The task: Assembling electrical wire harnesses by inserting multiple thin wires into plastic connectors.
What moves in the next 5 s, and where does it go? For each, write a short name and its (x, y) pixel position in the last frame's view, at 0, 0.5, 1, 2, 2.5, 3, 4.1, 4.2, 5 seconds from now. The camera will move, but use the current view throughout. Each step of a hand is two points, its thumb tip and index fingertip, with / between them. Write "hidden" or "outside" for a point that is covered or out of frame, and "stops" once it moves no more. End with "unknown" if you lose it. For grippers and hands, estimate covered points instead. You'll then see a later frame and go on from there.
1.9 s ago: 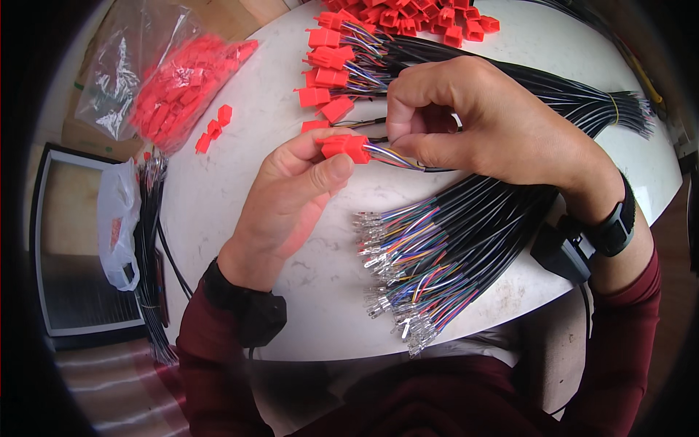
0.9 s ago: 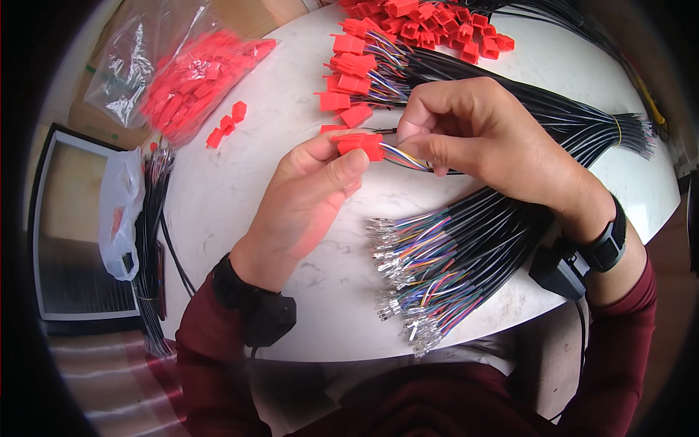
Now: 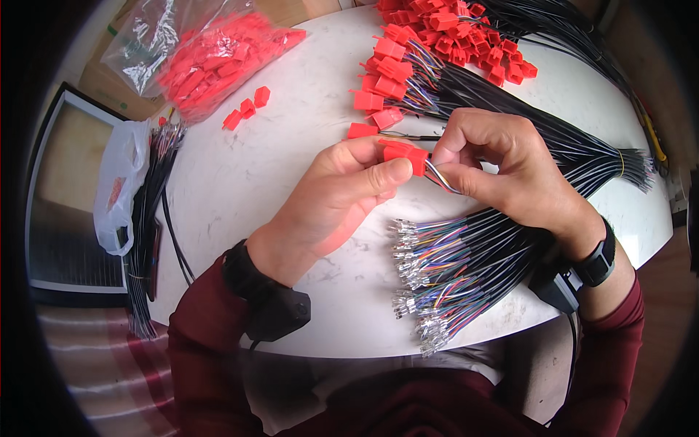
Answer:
red plastic connector: (405, 157) (408, 156) (422, 167) (403, 154) (402, 166) (390, 171) (395, 157) (394, 157) (403, 157)
black cable with colored wires: (461, 193) (474, 197) (488, 201) (481, 183) (476, 196) (442, 190) (459, 187) (459, 188) (475, 193)
left hand: (396, 166)/(417, 155) (399, 165)/(419, 149) (425, 194)/(440, 160) (407, 174)/(413, 146) (404, 192)/(418, 161) (400, 200)/(408, 157) (396, 174)/(406, 143) (396, 173)/(406, 144) (397, 166)/(417, 149)
right hand: (441, 168)/(445, 168) (442, 171)/(447, 175) (448, 167)/(432, 162) (452, 127)/(443, 130) (455, 156)/(463, 156) (468, 176)/(468, 165) (447, 163)/(452, 163) (448, 164)/(452, 164) (441, 162)/(447, 168)

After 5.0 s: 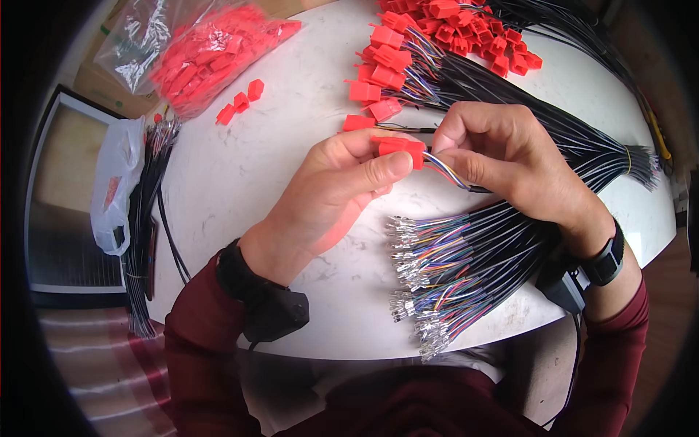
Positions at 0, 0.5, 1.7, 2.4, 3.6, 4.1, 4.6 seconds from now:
black cable with colored wires: (478, 189) (500, 179) (462, 153) (433, 150) stops
black cable with colored wires and metal terminals: hidden hidden hidden (478, 170) (477, 170) (470, 169) (462, 154)
left hand: (394, 161)/(416, 142) (402, 171)/(415, 134) (380, 136)/(393, 124) (347, 106)/(382, 112) (410, 152)/(445, 151) (402, 142)/(430, 153) (411, 166)/(426, 156)
right hand: (442, 156)/(448, 162) (463, 146)/(461, 156) (513, 155)/(505, 153) (506, 178)/(503, 169) (495, 175)/(499, 166) (486, 179)/(493, 172) (477, 165)/(486, 157)

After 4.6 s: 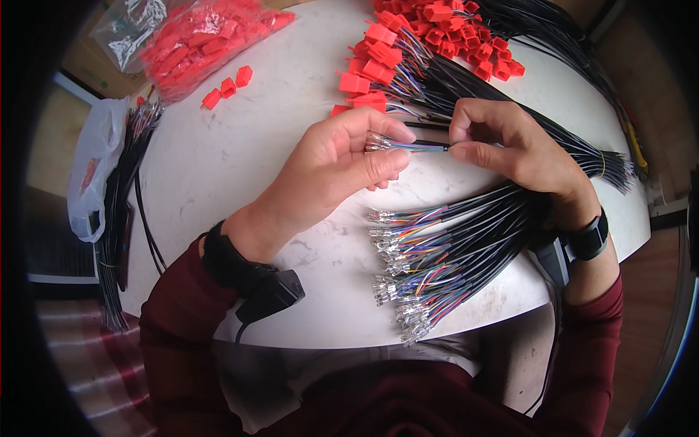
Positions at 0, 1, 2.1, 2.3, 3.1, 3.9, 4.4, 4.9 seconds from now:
black cable with colored wires and metal terminals: (446, 147) (438, 149) (435, 154) (435, 157) (434, 165) (427, 161) (429, 155) (426, 164)
left hand: (398, 155)/(411, 147) (383, 153)/(385, 143) (400, 165)/(403, 159) (399, 168)/(401, 163) (387, 170)/(406, 155) (397, 156)/(416, 137) (395, 157)/(405, 101) (388, 156)/(404, 130)
right hand: (458, 159)/(467, 152) (448, 149)/(445, 150) (449, 158)/(443, 147) (449, 161)/(443, 149) (448, 169)/(444, 156) (438, 165)/(429, 152) (437, 161)/(434, 153) (438, 167)/(426, 157)

